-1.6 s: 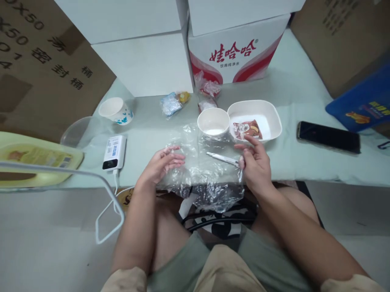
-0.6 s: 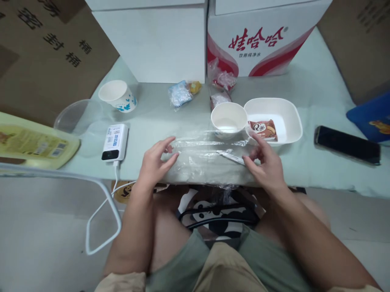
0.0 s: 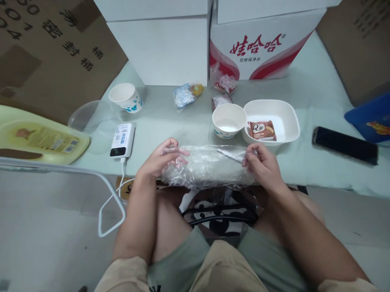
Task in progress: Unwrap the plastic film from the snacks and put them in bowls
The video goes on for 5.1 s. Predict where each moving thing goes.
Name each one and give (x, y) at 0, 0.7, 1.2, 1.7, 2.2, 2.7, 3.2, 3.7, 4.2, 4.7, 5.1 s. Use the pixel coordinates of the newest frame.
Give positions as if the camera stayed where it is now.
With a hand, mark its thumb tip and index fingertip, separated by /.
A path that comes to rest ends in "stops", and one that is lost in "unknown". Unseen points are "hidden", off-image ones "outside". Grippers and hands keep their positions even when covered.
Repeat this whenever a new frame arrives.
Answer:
clear plastic film: (207, 166) (203, 165) (215, 158) (210, 153) (212, 155) (211, 159) (209, 166) (211, 158) (215, 159) (215, 161) (220, 148)
left hand: (181, 154)/(175, 150) (200, 154)/(204, 147) (199, 139)/(198, 137) (199, 135)/(188, 122) (208, 147)/(190, 123) (193, 145)/(180, 124) (200, 152)/(201, 150) (207, 150)/(204, 149) (205, 154)/(202, 144) (203, 159)/(200, 154) (197, 146)/(189, 142)
right hand: (242, 153)/(244, 154) (220, 163)/(216, 145) (220, 155)/(222, 154) (215, 154)/(217, 152) (220, 151)/(223, 136) (227, 149)/(225, 143) (228, 159)/(230, 135) (225, 154)/(226, 151) (227, 151)/(229, 151) stops

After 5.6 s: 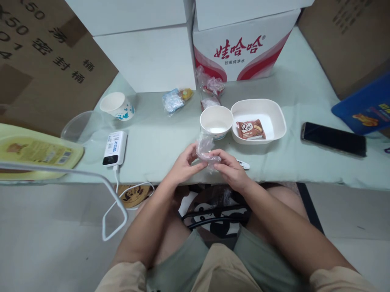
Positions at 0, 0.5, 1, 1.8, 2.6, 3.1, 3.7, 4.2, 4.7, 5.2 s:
clear plastic film: (206, 152) (194, 150) (208, 160) (209, 161) (217, 128) hidden hidden (216, 126) stops
clear plastic film: (210, 101) (210, 101) (210, 101) (210, 101) (210, 101) (209, 106) (200, 106) (195, 152) (184, 141) (198, 148)
brown snack packet: (210, 104) (210, 104) (210, 104) (210, 104) (210, 104) (208, 108) (198, 109) (193, 151) (181, 141) (192, 147)
white utility knife: (239, 163) (239, 163) (239, 163) (239, 163) (239, 163) (239, 163) (239, 163) (239, 163) (224, 158) (208, 156)
left hand: (208, 163)/(206, 143) (195, 146)/(195, 147) (208, 161)/(206, 154) (208, 157)/(206, 149) (189, 147)/(189, 147) (191, 144)/(191, 146) (173, 133)/(179, 137) (193, 159)/(193, 139) (183, 146)/(173, 134) (199, 155)/(189, 142)
right hand: (211, 165)/(205, 158) (219, 152)/(217, 147) (211, 159)/(216, 157) (210, 164)/(218, 161) (209, 128)/(210, 128) (207, 105)/(213, 101) (185, 120)/(187, 98) (206, 164)/(193, 152) (228, 160)/(229, 158) (210, 157)/(209, 167)

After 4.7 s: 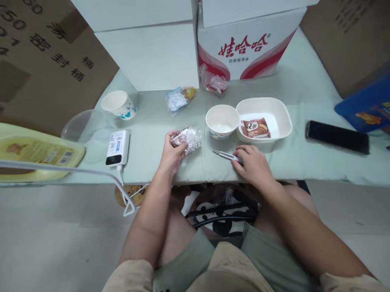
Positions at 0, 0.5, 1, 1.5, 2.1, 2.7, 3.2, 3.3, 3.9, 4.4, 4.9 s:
clear plastic film: (190, 140) (204, 146) (190, 141) (210, 162) (210, 157) (213, 152) (213, 155) (213, 155) (196, 159) (190, 159) (189, 174)
brown snack packet: (186, 140) (198, 146) (187, 141) (208, 159) (209, 154) (211, 151) (215, 153) (215, 153) (208, 156) (200, 157) (205, 161)
white utility knife: (230, 157) (216, 154) (226, 152) (237, 159) stops
left hand: (190, 144)/(179, 133) (206, 153)/(196, 141) (183, 138)/(182, 133) (210, 161)/(212, 149) (201, 153)/(203, 140) (184, 140)/(179, 139) (198, 148)/(198, 150) (194, 143)/(192, 146) (179, 137)/(175, 141) (174, 134)/(171, 138) (179, 137)/(179, 145)
right hand: (234, 158)/(234, 156) (217, 156)/(215, 166) (228, 154)/(226, 155) (216, 164)/(214, 157) (225, 157)/(221, 157) (242, 144)/(241, 139) (228, 162)/(229, 151) (235, 151)/(235, 150) (221, 158)/(215, 151) (218, 171)/(206, 168) (209, 173)/(201, 149)

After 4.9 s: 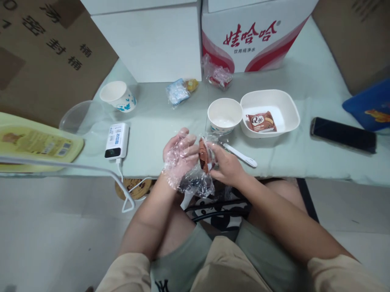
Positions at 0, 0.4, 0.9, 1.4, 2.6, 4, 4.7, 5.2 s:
clear plastic film: (189, 169) (178, 158) (186, 152) (184, 154) (184, 166) (208, 141) (208, 155) (209, 156)
brown snack packet: (205, 156) (228, 146) (309, 102) (280, 115) stops
left hand: (179, 131)/(178, 139) (138, 124)/(138, 134) (161, 123)/(156, 131) (158, 124)/(153, 132) (164, 128)/(161, 134) (179, 137)/(167, 121) (177, 143)/(176, 146) (183, 153)/(172, 134)
right hand: (209, 168)/(201, 144) (222, 159)/(225, 136) (306, 96)/(307, 87) (287, 100)/(299, 104) (216, 160)/(211, 162) (246, 143)/(251, 124) (246, 148)/(246, 151) (235, 157)/(246, 143)

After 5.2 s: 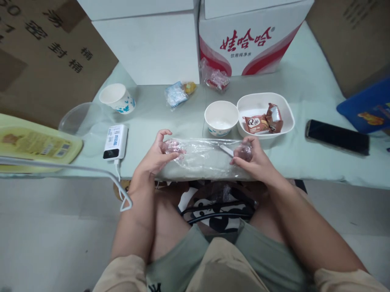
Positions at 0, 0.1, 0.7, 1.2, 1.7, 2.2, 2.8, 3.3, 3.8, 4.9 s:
clear plastic film: (206, 157) (206, 157) (209, 155) (205, 167) (212, 155) (212, 153) (211, 156) (214, 144) (216, 153) (219, 120)
left hand: (180, 154)/(170, 136) (178, 155)/(167, 133) (194, 147)/(192, 128) (211, 156)/(206, 139) (208, 150)/(203, 140) (206, 146)/(204, 146) (195, 150)/(196, 151) (203, 148)/(195, 142) (217, 157)/(213, 152) (201, 143)/(199, 147)
right hand: (231, 159)/(242, 145) (233, 157)/(242, 138) (224, 151)/(226, 139) (212, 156)/(216, 141) (222, 152)/(232, 135) (221, 150)/(226, 142) (231, 153)/(224, 152) (225, 151)/(225, 146) (217, 160)/(220, 149) (200, 106)/(198, 104)

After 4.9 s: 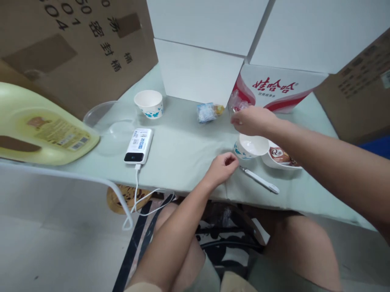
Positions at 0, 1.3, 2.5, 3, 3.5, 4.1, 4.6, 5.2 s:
white utility knife: (260, 180) (260, 180) (252, 175) (272, 176) stops
blue snack packet: (207, 113) (232, 164) (214, 156) (230, 167) (226, 163) (223, 167) (217, 174) (215, 179)
clear plastic film: (206, 114) (235, 170) (218, 159) (233, 171) (237, 167) (231, 171) (219, 176) (212, 188)
left hand: (238, 163)/(236, 166) (249, 175)/(236, 154) (228, 158)/(213, 145) (239, 176)/(235, 158) (233, 168)/(230, 157) (210, 150)/(199, 141) (212, 145)/(204, 143) (217, 143)/(209, 144)
right hand: (235, 128)/(231, 126) (256, 179)/(251, 174) (252, 176)/(248, 179) (248, 176)/(240, 170) (257, 172)/(255, 156) (278, 169)/(274, 163) (235, 207)/(229, 208) (226, 185)/(222, 174)

